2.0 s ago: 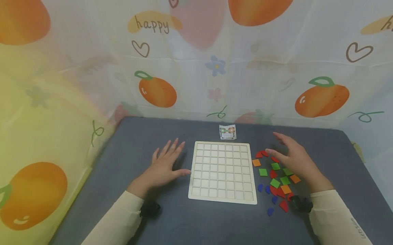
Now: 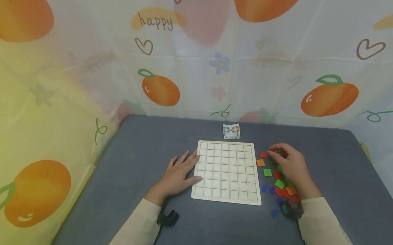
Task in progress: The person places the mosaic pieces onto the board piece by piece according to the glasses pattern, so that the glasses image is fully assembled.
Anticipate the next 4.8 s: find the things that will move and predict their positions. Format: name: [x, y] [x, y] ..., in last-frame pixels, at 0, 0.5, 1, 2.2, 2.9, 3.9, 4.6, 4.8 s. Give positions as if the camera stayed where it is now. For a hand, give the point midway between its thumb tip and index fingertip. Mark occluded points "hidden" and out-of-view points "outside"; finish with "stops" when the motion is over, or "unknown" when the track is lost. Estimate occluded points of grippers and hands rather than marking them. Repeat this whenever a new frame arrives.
red quarter-circle tile: [271, 152] [250, 155] [227, 154] [203, 151] stops
right hand: [264, 150] [246, 152] [223, 151] [200, 148] [200, 149] [210, 137] [240, 141] [253, 143]

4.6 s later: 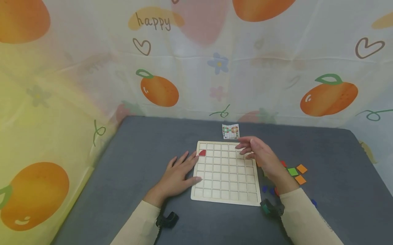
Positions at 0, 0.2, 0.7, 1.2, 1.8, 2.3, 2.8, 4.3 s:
orange square tile: [260, 163] [260, 163] [260, 163] [260, 163] [262, 164] [262, 164] [262, 161] [219, 154]
right hand: [239, 141] [252, 143] [265, 148] [255, 162] [257, 164] [257, 162] [257, 159] [215, 152]

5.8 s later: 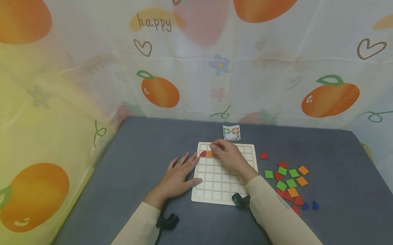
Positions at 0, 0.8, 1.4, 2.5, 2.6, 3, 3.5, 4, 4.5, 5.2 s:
right hand: [207, 145] [232, 136] [249, 144] [257, 153] [258, 154] [258, 154] [259, 156] [260, 152] [260, 151] [255, 150]

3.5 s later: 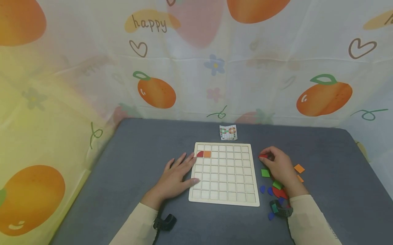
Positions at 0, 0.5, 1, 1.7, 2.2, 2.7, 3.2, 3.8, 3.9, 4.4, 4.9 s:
red quarter-circle tile: [264, 156] [266, 152] [265, 151] [258, 149] [246, 153] [227, 154] [218, 154] [214, 154] stops
right hand: [255, 156] [257, 152] [256, 150] [251, 149] [241, 153] [224, 154] [215, 152] [211, 152] [211, 151] [210, 149] [217, 144]

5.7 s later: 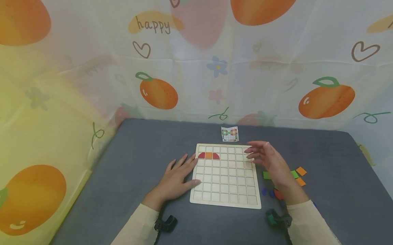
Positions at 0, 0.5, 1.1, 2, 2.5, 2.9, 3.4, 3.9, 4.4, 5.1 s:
orange square tile: [301, 171] [301, 171] [301, 171] [301, 171] [301, 171] [302, 172] [301, 170] [293, 168] [279, 169] [251, 177]
right hand: [251, 144] [268, 149] [289, 153] [293, 165] [294, 168] [296, 169] [297, 167] [289, 166] [274, 167] [247, 172]

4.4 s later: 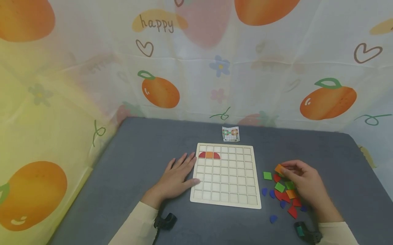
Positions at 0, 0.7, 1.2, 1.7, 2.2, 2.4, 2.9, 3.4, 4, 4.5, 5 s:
orange square tile: [280, 169] [252, 176] [235, 174] [216, 165] [204, 162] stops
right hand: [275, 167] [248, 172] [229, 172] [212, 163] [201, 159] [200, 159] [199, 158] [197, 159] [197, 160] [196, 158] [205, 147]

